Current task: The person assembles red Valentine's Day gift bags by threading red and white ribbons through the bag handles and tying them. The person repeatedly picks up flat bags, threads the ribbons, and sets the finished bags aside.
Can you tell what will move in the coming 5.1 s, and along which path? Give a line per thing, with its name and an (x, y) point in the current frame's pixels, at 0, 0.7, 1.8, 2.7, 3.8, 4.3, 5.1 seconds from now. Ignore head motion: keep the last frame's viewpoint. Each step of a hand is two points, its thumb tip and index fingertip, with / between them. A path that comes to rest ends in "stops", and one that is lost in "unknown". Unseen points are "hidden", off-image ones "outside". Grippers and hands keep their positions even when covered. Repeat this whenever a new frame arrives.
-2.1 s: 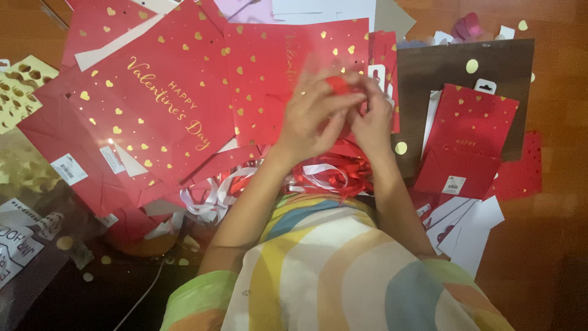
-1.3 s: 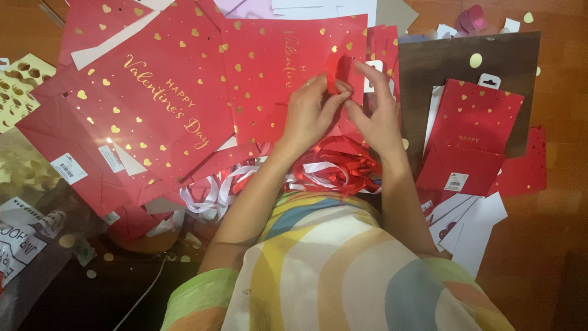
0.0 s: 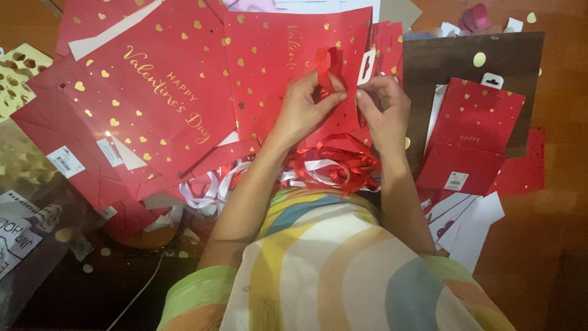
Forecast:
red Valentine's gift bag: (294, 77) (296, 77) (298, 76) (249, 65) (171, 88) stops
red ribbon handle: (327, 66) (324, 65) (324, 66) (348, 170) hidden hidden hidden
red ribbon handle: hidden hidden hidden hidden hidden (360, 91) (348, 98)
left hand: (343, 96)/(339, 91) (339, 93)/(335, 91) (341, 95)/(335, 94) (355, 191)/(370, 174) (330, 94)/(332, 87) (355, 77)/(348, 88) (330, 113)/(329, 127)
right hand: (359, 94)/(364, 86) (360, 93)/(363, 89) (357, 92)/(358, 88) (356, 60)/(373, 31) (361, 101)/(361, 93) (348, 105)/(348, 99) (356, 95)/(364, 56)

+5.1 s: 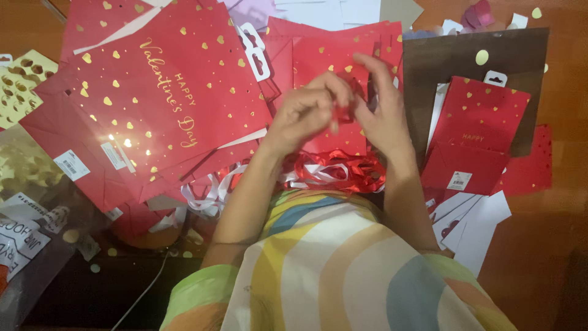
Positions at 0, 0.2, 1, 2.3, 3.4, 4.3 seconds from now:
red ribbon handle: (344, 99) (332, 93) (336, 97) (335, 95) (334, 94) (345, 126)
left hand: (326, 115)/(326, 129) (311, 83)/(314, 95) (353, 85)/(346, 77) (343, 93)/(337, 90) (340, 94)/(331, 93) (354, 103)/(342, 99)
right hand: (354, 96)/(362, 56) (351, 94)/(372, 43) (366, 90)/(361, 73) (362, 86)/(363, 82) (361, 76)/(364, 82) (375, 76)/(369, 74)

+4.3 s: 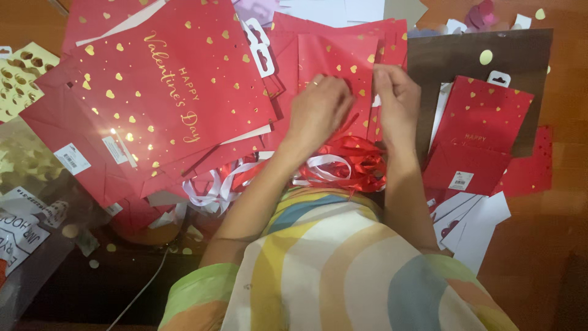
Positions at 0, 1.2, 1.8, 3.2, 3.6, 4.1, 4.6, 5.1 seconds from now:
red Valentine's gift bag: (331, 85) (322, 74) (322, 73) (349, 69) (433, 53) (311, 70) (310, 65) (312, 73)
red ribbon handle: (347, 124) (342, 92) (342, 95) (357, 165) (350, 172) hidden hidden hidden
red ribbon handle: hidden hidden hidden hidden hidden hidden (364, 81) (314, 75)
left hand: (356, 101)/(345, 96) (345, 91)/(343, 85) (336, 97)/(343, 84) (342, 171)/(363, 166) (359, 191)/(365, 184) (362, 155)/(367, 144) (359, 95)/(350, 91) (295, 79)/(306, 91)
right hand: (378, 74)/(371, 72) (361, 102)/(362, 89) (360, 99)/(360, 86) (411, 88)/(412, 91) (492, 104)/(501, 98) (378, 88)/(382, 68) (374, 83)/(374, 86) (380, 73)/(377, 81)

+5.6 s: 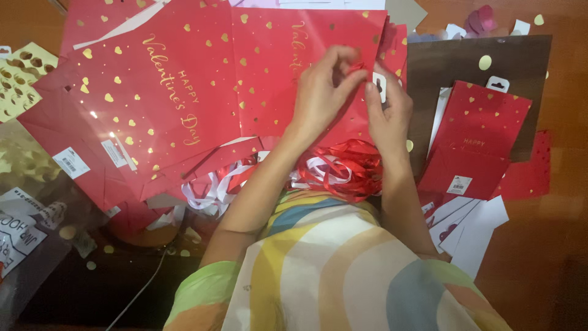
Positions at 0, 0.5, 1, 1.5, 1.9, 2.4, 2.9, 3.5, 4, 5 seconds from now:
red Valentine's gift bag: (307, 75) (307, 79) (303, 81) (301, 81) (303, 80) (319, 78) (239, 53) (199, 79) stops
red Valentine's gift bag: hidden hidden hidden hidden hidden hidden (387, 69) (387, 69) (344, 77) (342, 81)
red ribbon handle: (351, 68) (338, 64) (330, 73) (324, 72) (323, 79) (362, 123) hidden hidden hidden hidden
white ribbon handle: hidden hidden hidden hidden hidden hidden hidden (374, 96) (374, 87) (352, 72)
left hand: (364, 70)/(354, 60) (338, 71)/(334, 64) (344, 76)/(340, 74) (339, 70)/(337, 70) (340, 72)/(336, 76) (363, 138)/(364, 132) (350, 149)/(369, 135) (348, 93)/(359, 82) (374, 100)/(366, 98) (373, 119)/(368, 100)
right hand: (371, 85)/(376, 64) (376, 93)/(375, 62) (360, 83)/(362, 64) (357, 77)/(357, 73) (364, 75)/(366, 72) (385, 77)/(389, 67) (347, 43)/(344, 17) (400, 89)/(398, 80) (385, 102)/(386, 88) (402, 99)/(420, 71)

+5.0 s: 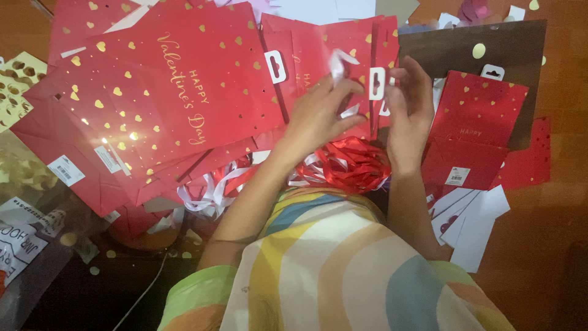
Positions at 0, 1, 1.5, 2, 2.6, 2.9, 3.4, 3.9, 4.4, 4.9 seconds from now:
red Valentine's gift bag: (329, 75) (318, 75) (318, 76) (320, 76) (321, 77) (322, 76) (321, 75) (316, 79) stops
white ribbon handle: (338, 66) (320, 59) (321, 58) (322, 58) (322, 59) (323, 58) (324, 57) (325, 106) (329, 114) (330, 112)
left hand: (362, 113)/(356, 94) (334, 97)/(331, 95) (335, 99)/(334, 95) (338, 100)/(340, 93) (336, 100)/(344, 93) (337, 98)/(348, 89) (334, 102)/(350, 79) (336, 73)/(334, 44) (330, 75)/(327, 73) (329, 75)/(327, 71)
right hand: (391, 91)/(409, 62) (349, 102)/(354, 94) (354, 104)/(355, 100) (357, 103)/(362, 102) (356, 102)/(356, 91) (355, 101)/(354, 89) (363, 94)/(361, 98) (355, 97)/(362, 84) (352, 87)/(351, 68) (342, 80)/(343, 70)

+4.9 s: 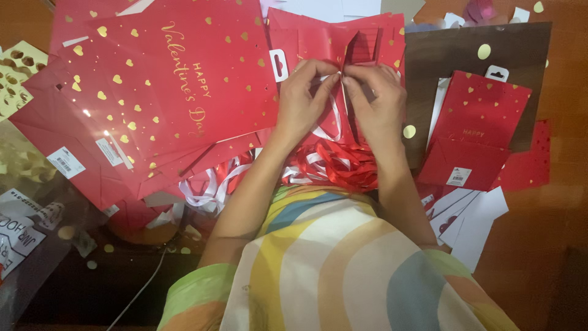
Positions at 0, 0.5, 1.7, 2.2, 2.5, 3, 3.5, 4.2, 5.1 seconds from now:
red Valentine's gift bag: (320, 78) (320, 79) (333, 78) (406, 61) (316, 45) (312, 45) (309, 43) (304, 45) (303, 40)
white ribbon handle: (334, 112) (335, 111) (334, 110) (322, 144) (331, 145) (344, 146) stops
red ribbon handle: hidden hidden hidden hidden hidden hidden (328, 94) (345, 87) (323, 105)
left hand: (335, 75)/(333, 71) (335, 76)/(335, 60) (327, 76)/(327, 51) (300, 99)/(308, 83) (336, 178)/(342, 166) (350, 90)/(343, 78) (348, 95)/(345, 93) (358, 93)/(346, 68) (328, 75)/(328, 71)
right hand: (348, 80)/(350, 70) (350, 78)/(351, 75) (371, 86)/(378, 71) (445, 119)/(462, 106) (374, 114)/(370, 119) (358, 115)/(347, 118) (351, 95)/(364, 60) (345, 110)/(375, 57) (343, 79)/(346, 72)

